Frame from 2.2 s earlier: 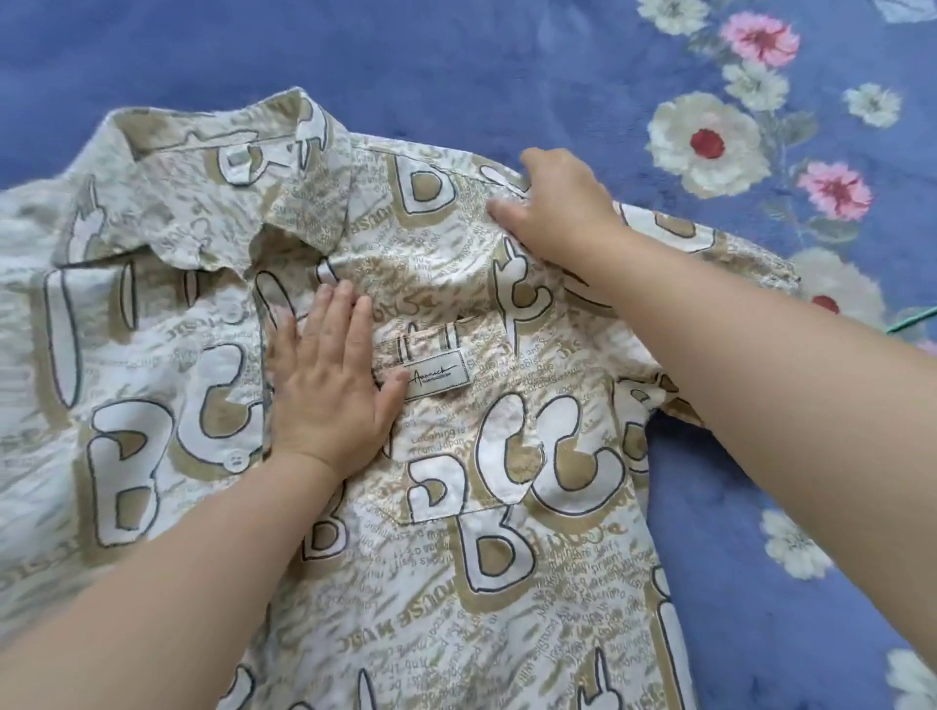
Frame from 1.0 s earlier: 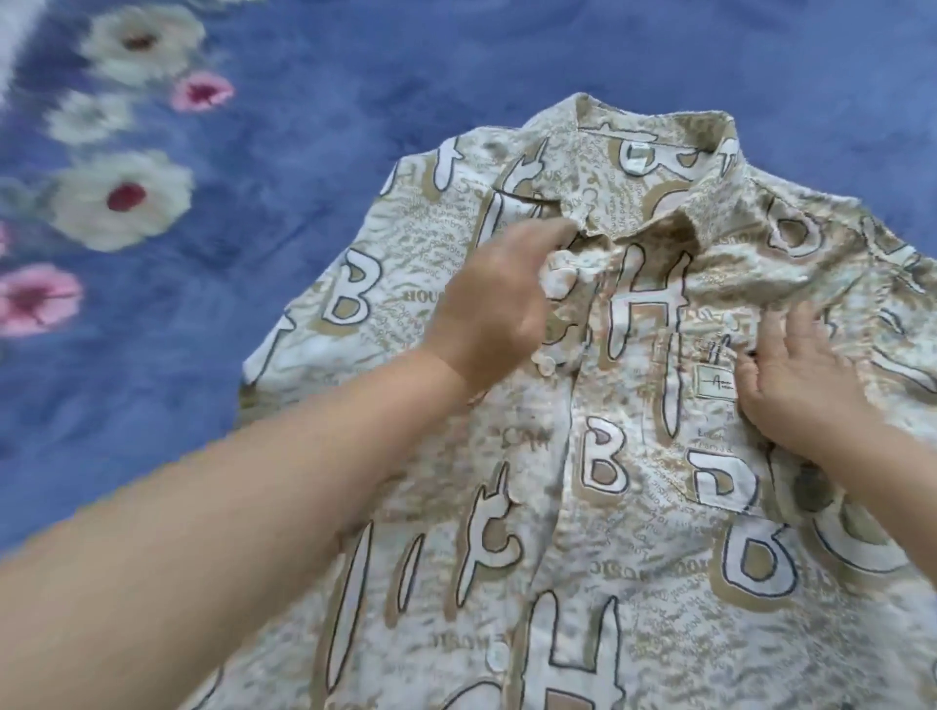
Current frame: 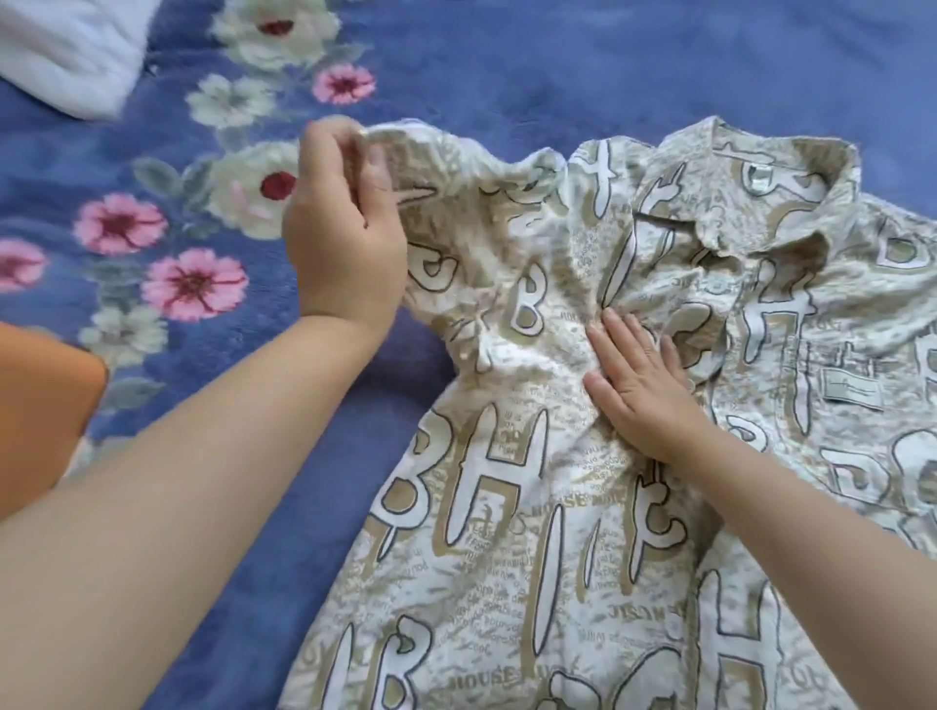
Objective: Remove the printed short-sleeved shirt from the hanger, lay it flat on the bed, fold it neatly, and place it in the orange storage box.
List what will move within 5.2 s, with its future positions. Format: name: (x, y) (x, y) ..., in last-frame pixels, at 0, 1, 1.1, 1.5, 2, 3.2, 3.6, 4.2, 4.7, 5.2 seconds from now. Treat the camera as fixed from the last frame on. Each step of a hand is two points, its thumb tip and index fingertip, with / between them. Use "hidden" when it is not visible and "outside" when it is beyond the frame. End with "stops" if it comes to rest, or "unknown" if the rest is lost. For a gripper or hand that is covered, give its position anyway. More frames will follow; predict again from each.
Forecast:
beige letter-print short-sleeved shirt: (659, 483) (639, 404) (642, 395) (639, 424) (658, 448) (672, 532) (684, 557) (681, 560) (673, 539) (644, 500)
left hand: (364, 147)/(369, 151) (321, 259)/(298, 274) (315, 257)/(292, 271) (304, 227)/(304, 246) (273, 259)/(260, 243) outside/(340, 678) outside outside outside outside
right hand: (585, 370)/(597, 309) (495, 121)/(497, 142) (485, 116)/(490, 135) (454, 224)/(460, 205) (563, 482)/(577, 446) outside outside outside outside outside

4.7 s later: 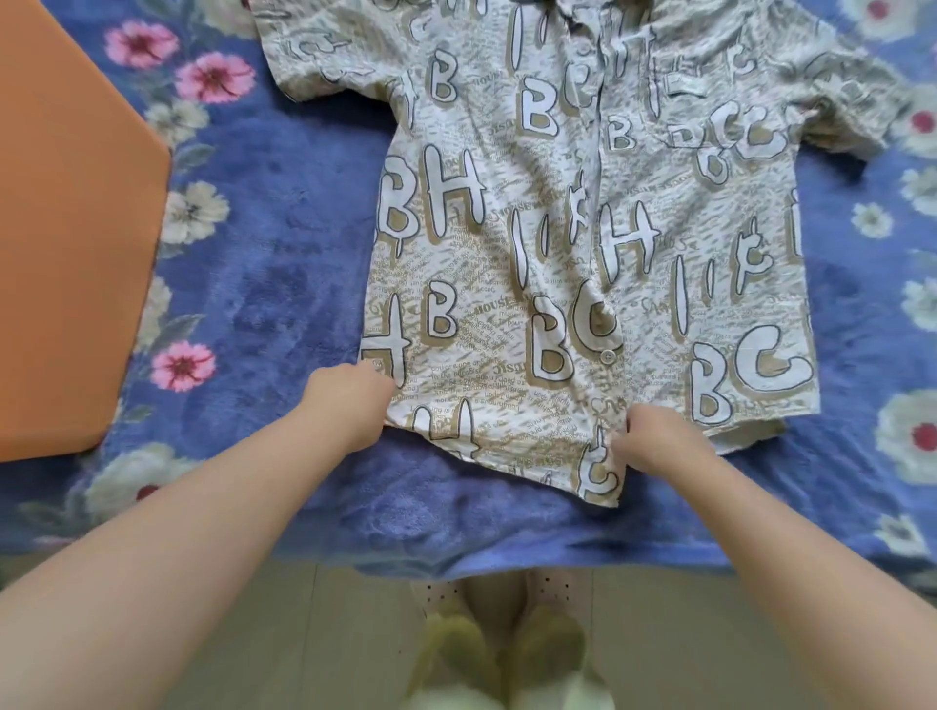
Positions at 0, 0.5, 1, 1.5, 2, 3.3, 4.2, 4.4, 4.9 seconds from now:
beige letter-print short-sleeved shirt: (593, 205) (586, 201) (579, 214) (588, 216) (593, 232) (593, 173) (593, 108) (595, 96) (584, 145)
left hand: (368, 394)/(381, 384) (565, 345)/(553, 351) (636, 404)/(635, 391) (654, 468)/(656, 478) (655, 413)/(653, 421) (597, 36)/(576, 52) outside outside (562, 25)/outside
right hand: (626, 436)/(629, 438) (703, 451)/(672, 403) (811, 393)/(785, 389) (852, 439)/(821, 448) (783, 421)/(786, 427) (627, 35)/(606, 17) outside outside (638, 3)/outside

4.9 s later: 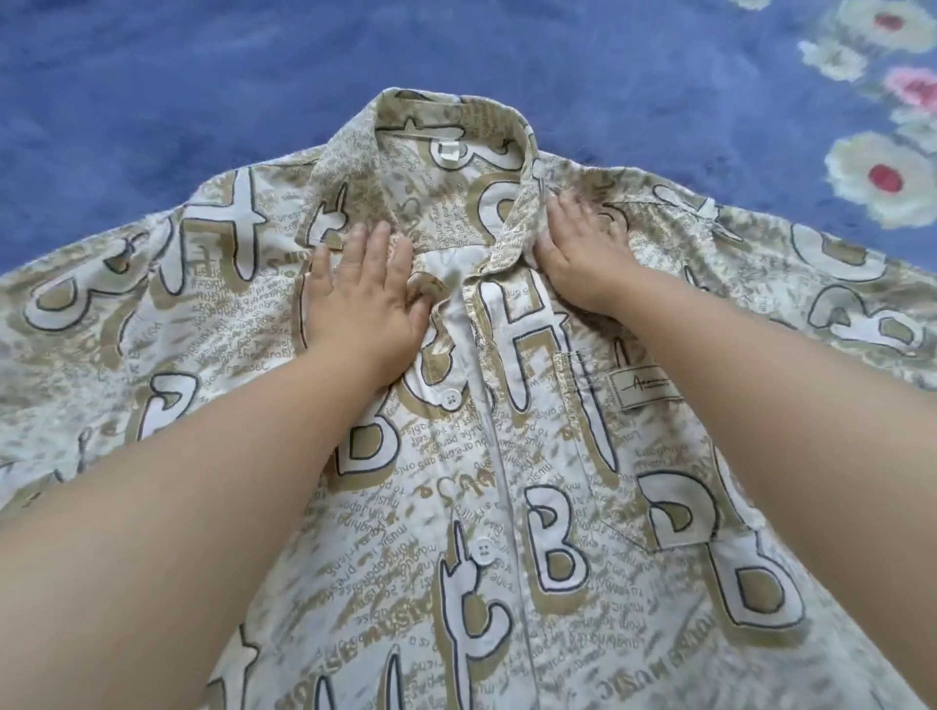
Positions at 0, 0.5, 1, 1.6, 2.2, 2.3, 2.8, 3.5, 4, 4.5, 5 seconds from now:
beige letter-print short-sleeved shirt: (490, 468) (484, 478) (485, 493) (501, 472) (608, 530) (589, 544) (493, 539) (484, 522) (482, 511) (504, 518) (428, 535)
left hand: (421, 284)/(398, 222) (414, 275)/(392, 221) (709, 360)/(679, 281) (697, 364)/(653, 297) (626, 341)/(606, 284) (576, 341)/(545, 287) (469, 408)/(411, 336) (470, 414)/(413, 343) (467, 410)/(413, 339) (484, 399)/(450, 343) outside
right hand: (534, 234)/(547, 194) (587, 350)/(592, 296) (855, 288)/(929, 250) outside (927, 236)/outside (831, 251)/(852, 274) (654, 393)/(635, 325) (706, 175)/(681, 196) (679, 220)/(673, 197) (586, 375)/(588, 311) (280, 406)/(298, 330)

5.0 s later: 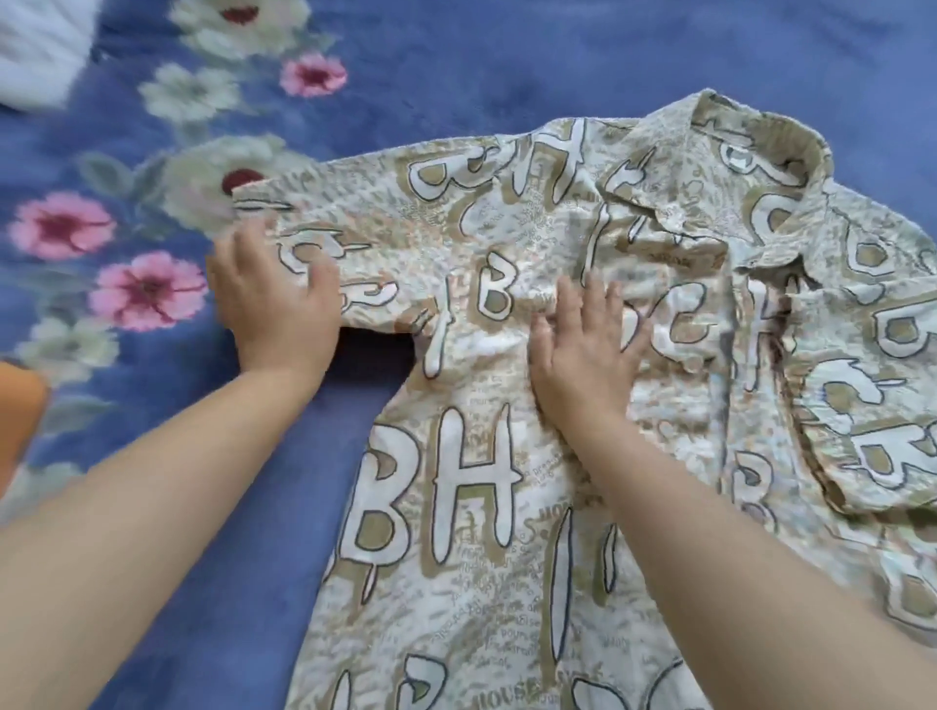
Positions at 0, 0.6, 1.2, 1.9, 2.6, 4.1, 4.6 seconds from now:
beige letter-print short-sleeved shirt: (659, 439) (590, 386) (601, 377) (665, 445) (661, 469) (616, 427) (644, 448)
left hand: (315, 243)/(269, 219) (315, 232)/(327, 228) (273, 176)/(284, 191) (610, 115)/(624, 162) (431, 372)/(447, 360) (405, 345)/(424, 332) (432, 344)/(442, 349)
right hand: (542, 315)/(567, 263) (521, 323)/(550, 276) (515, 317)/(557, 272) (708, 250)/(653, 265) (664, 279)/(665, 297) (608, 260)/(632, 284) (629, 256)/(639, 283)

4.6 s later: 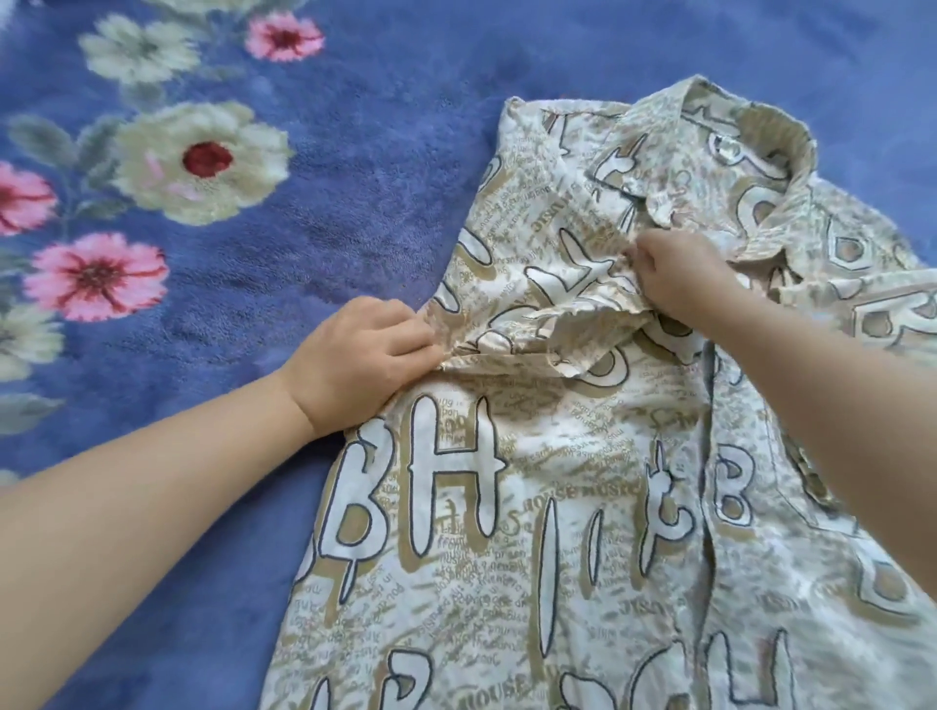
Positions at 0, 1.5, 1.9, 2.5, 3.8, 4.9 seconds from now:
beige letter-print short-sleeved shirt: (644, 447) (640, 470) (645, 532) (668, 625) outside outside
left hand: (428, 334)/(439, 339) (491, 361)/(484, 281) (545, 479)/(538, 392) outside outside outside
right hand: (634, 247)/(643, 276) (670, 355)/(604, 284) (721, 505)/(680, 456) outside outside outside

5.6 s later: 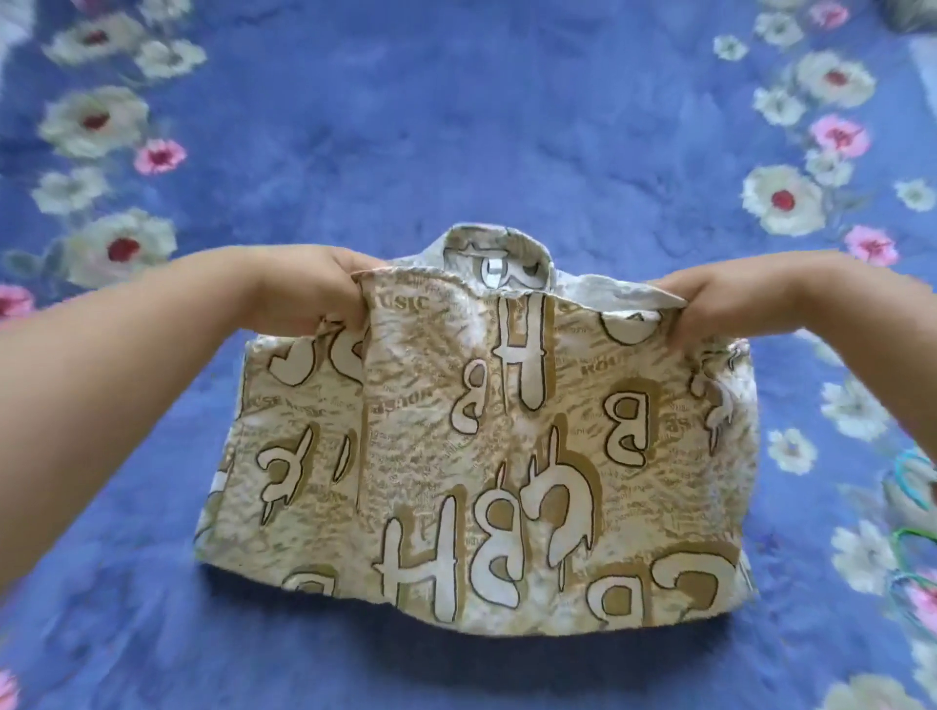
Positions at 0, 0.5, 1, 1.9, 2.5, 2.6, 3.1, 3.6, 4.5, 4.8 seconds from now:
beige letter-print short-sleeved shirt: (490, 439) (487, 387) (481, 381) (504, 379) (499, 379) (500, 385) (524, 398) (519, 380) (466, 366) (466, 366)
left hand: (356, 342)/(405, 333) (395, 248)/(379, 212) (462, 332)/(453, 306) (561, 527)/(517, 444) (529, 528)/(513, 451) (532, 530)/(518, 453) (451, 491)/(427, 439) (219, 457)/(238, 474) (498, 459)/(487, 432) (589, 409)/(592, 381)
right hand: (665, 358)/(605, 356) (613, 265)/(626, 242) (713, 323)/(698, 358) (758, 510)/(751, 528) (750, 495)/(741, 490) (745, 457)/(735, 470) (723, 476)/(741, 447) (518, 534)/(530, 465) (660, 405)/(681, 367) (716, 427)/(720, 403)

